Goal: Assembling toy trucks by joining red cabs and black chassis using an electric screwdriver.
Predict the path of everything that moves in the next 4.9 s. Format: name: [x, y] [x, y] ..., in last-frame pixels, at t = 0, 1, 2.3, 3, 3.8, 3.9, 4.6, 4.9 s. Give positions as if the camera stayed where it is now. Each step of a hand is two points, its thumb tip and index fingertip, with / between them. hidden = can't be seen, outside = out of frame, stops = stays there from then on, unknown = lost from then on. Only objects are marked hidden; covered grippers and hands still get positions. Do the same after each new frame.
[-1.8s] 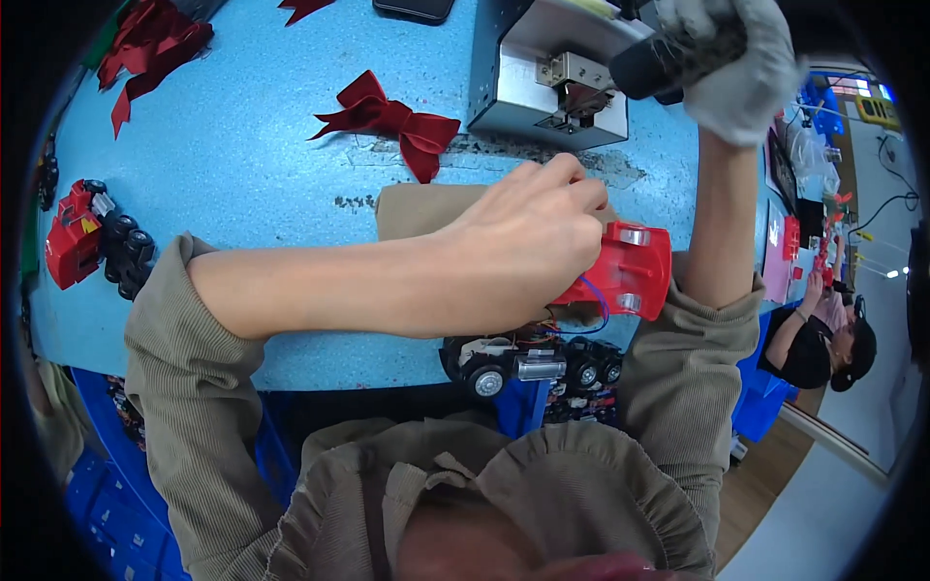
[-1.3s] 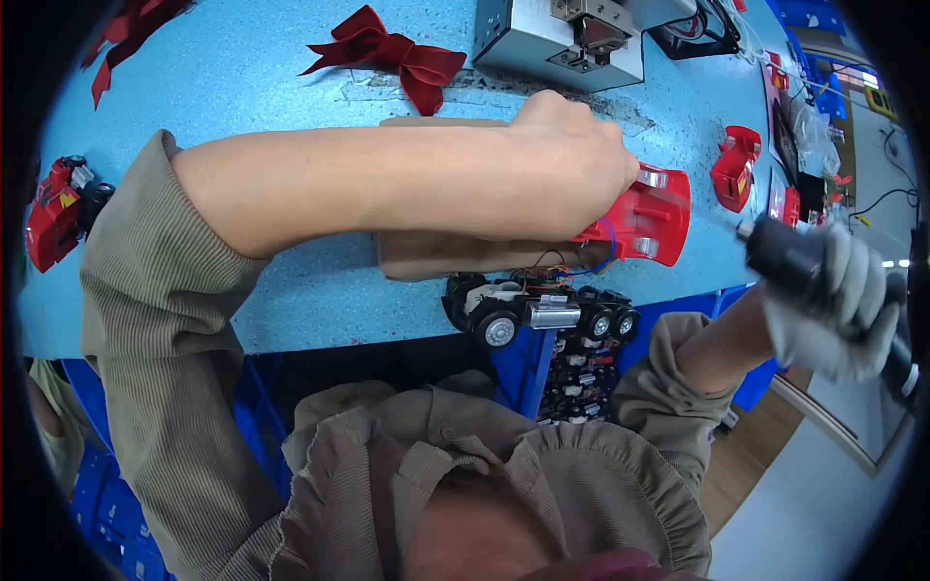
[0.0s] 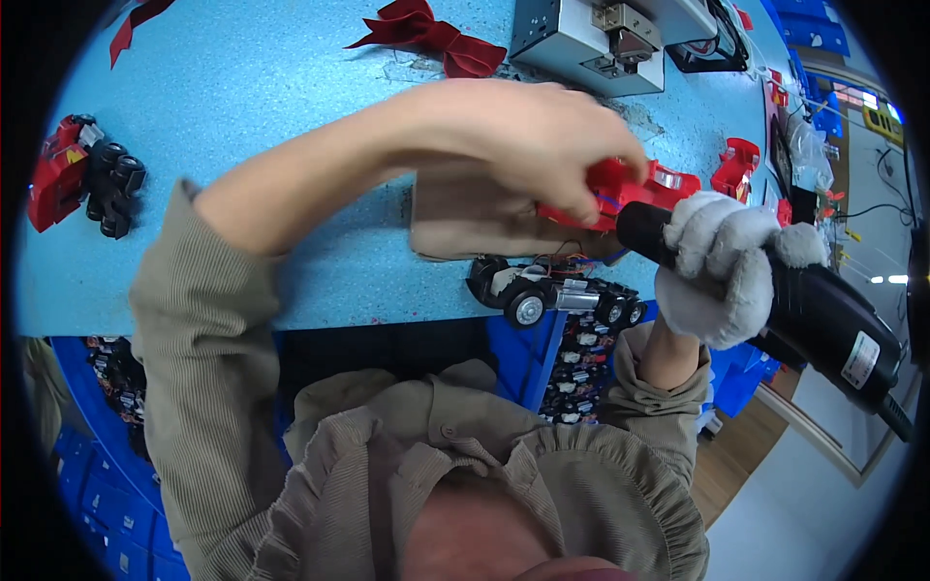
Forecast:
black electric screwdriver: [770, 298] [826, 290] [817, 190] [653, 206] [657, 216] stops
red truck cab: [622, 193] [627, 198] [611, 204] [622, 219] [161, 89] [154, 89] hidden hidden
black wheeled truck chassis: [555, 293] [555, 293] [555, 293] [564, 300] [218, 192] [227, 168] [56, 243] [48, 210]
left hand: [569, 222]/[613, 168] [552, 216]/[597, 150] [551, 207]/[587, 141] [558, 234]/[575, 149] [160, 158]/[218, 93] [153, 154]/[215, 84] [49, 215]/[58, 175] unknown
right hand: [747, 260]/[770, 261] [863, 289]/[832, 292] [777, 157]/[805, 159] [673, 230]/[676, 213] [260, 277]/[233, 272] [277, 274]/[252, 265] [433, 296]/[429, 291] [717, 216]/[727, 210]

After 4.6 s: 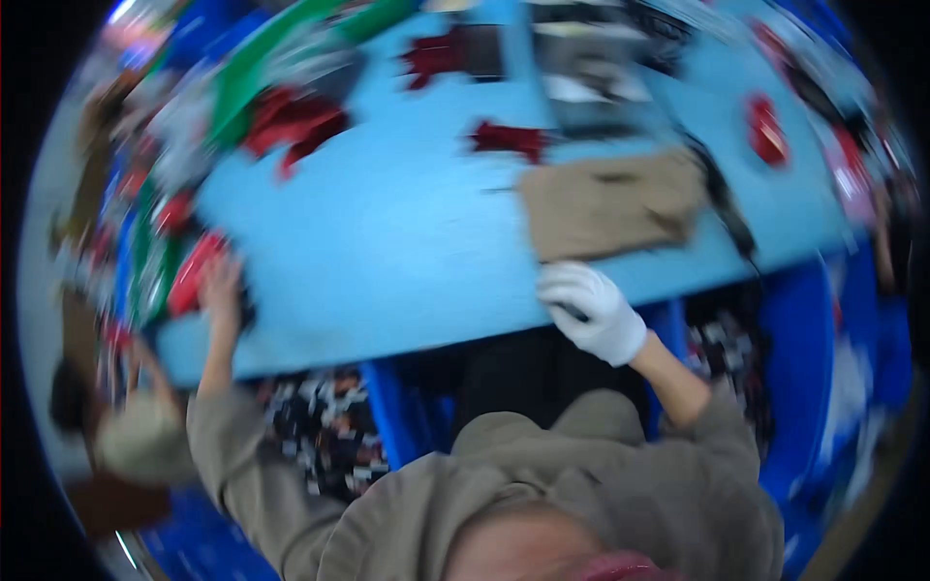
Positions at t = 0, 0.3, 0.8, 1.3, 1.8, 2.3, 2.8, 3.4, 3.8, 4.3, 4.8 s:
black electric screwdriver: [719, 196] [719, 196] [719, 196] [719, 196] [719, 196] [719, 196] [719, 196] [789, 173] [695, 28] [695, 55] [753, 152]
red truck cab: [203, 264] [210, 243] stops
black wheeled truck chassis: [237, 302] [229, 275] [231, 265] stops
red truck cab: [766, 131] [766, 131] [779, 156] [646, 150] [661, 171] [666, 180] [666, 180] [674, 184] [684, 189] stops
black wheeled truck chassis: hidden hidden hidden hidden [696, 521] [770, 392] [665, 263] [662, 275] stops
red and black toy truck: [186, 295] [195, 281] [209, 287] stops
left hand: [230, 280]/[239, 253] [212, 277]/[227, 242] [551, 251]/[560, 176] [647, 192]/[643, 124] [648, 204]/[664, 137] [714, 357]/[756, 326] [558, 158]/[555, 150] [640, 179]/[640, 168] [643, 195]/[643, 183] [647, 196]/[650, 181] [650, 194]/[652, 180]
right hand: [566, 300]/[560, 290] [773, 176]/[780, 167] [772, 130]/[767, 132] [739, 432]/[768, 427] [717, 509]/[741, 509] [818, 383]/[821, 309] [715, 294]/[722, 249] [774, 164]/[780, 145] outside [713, 21]/[704, 40] [805, 145]/[795, 91]

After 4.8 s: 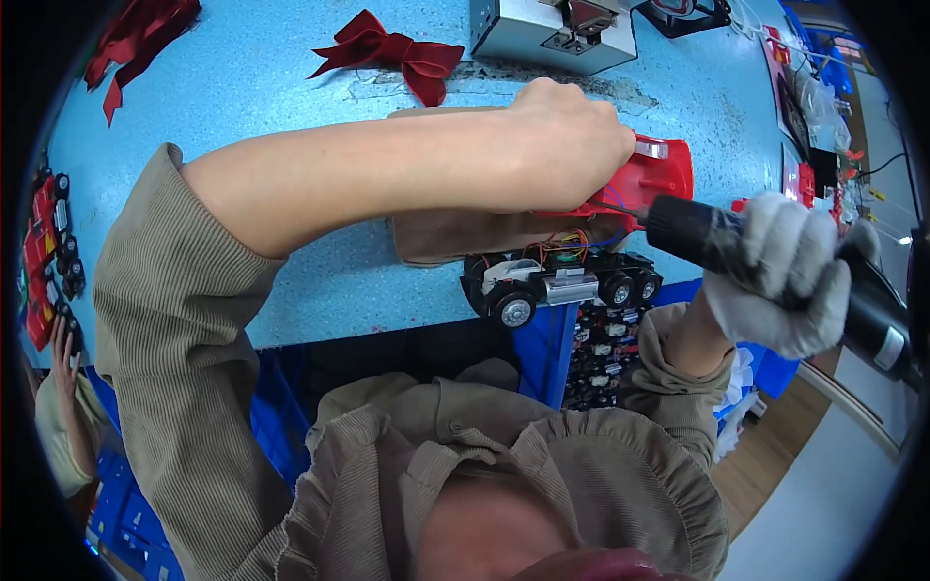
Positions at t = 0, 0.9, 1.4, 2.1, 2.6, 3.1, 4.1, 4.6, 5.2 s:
black electric screwdriver: [785, 269] [775, 291] outside [800, 218] [807, 160] [865, 309] [688, 212] stops
red truck cab: [632, 177] [600, 170] [612, 187] [604, 181] [595, 176] [632, 217] [536, 313] [159, 242] [62, 188]
black wheeled truck chassis: [561, 285] [561, 285] [561, 285] [561, 285] [561, 285] [561, 285] [496, 293] [246, 314] [107, 220]
left hand: [577, 178]/[585, 154] [559, 211]/[589, 113] [560, 220]/[576, 139] [555, 214]/[570, 135] [567, 214]/[576, 135] [574, 240]/[589, 164] [479, 295]/[528, 262] [201, 263]/[228, 217] [91, 201]/[97, 170]
right hand: [840, 292]/[877, 242] [746, 225]/[781, 225] unknown

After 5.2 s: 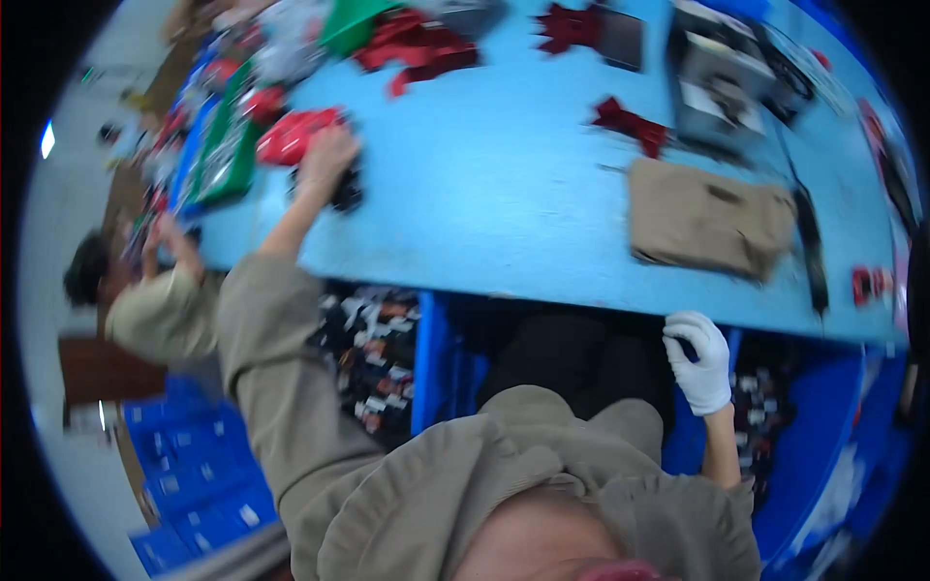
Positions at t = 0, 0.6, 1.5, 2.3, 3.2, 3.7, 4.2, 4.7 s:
black electric screwdriver: [809, 247] [809, 247] [809, 247] [809, 247] [809, 247] [810, 236] [866, 124] [803, 82]
black wheeled truck chassis: [346, 182] [318, 172] stops
red truck cab: [870, 285] [866, 270] [739, 200] [748, 195] [755, 205] [755, 205] [759, 208] [763, 214]
left hand: [336, 159]/[351, 139] [360, 183]/[393, 153] [732, 183]/[747, 174] [759, 265]/[781, 229] [638, 190]/[635, 187] [730, 175]/[739, 171] [722, 202]/[723, 194] [729, 202]/[730, 194]
right hand: [672, 330]/[675, 322] [863, 249]/[878, 279] [778, 492]/[777, 487] [769, 397]/[771, 369] [755, 298]/[753, 252] [799, 244]/[811, 230] unknown

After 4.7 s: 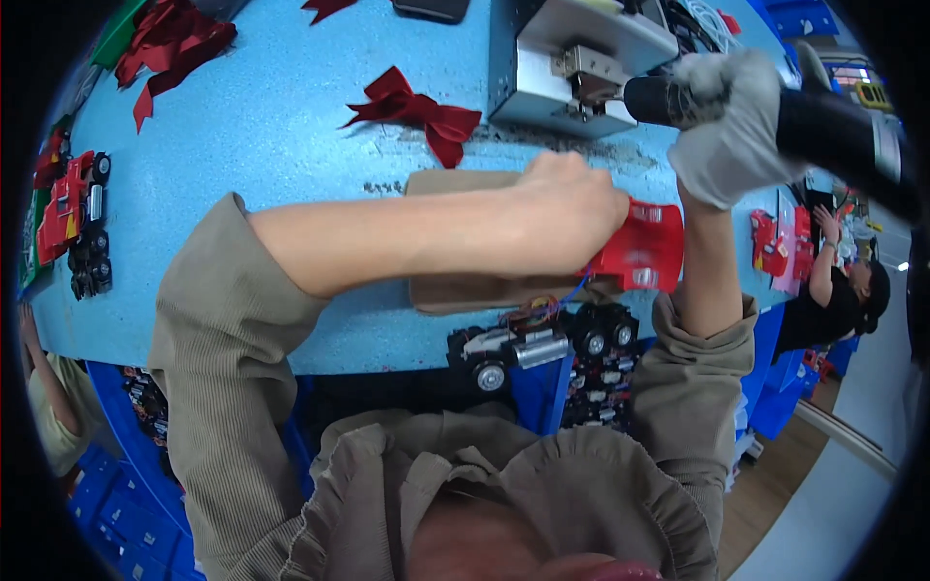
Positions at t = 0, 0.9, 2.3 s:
black electric screwdriver: [770, 116] [746, 82] [754, 305]
red truck cab: [628, 244] [631, 245] [637, 226]
left hand: [578, 229]/[580, 214] [572, 241]/[581, 225] [603, 246]/[605, 233]
right hand: [747, 39]/[728, 56] [738, 28]/[725, 37] [725, 304]/[743, 277]

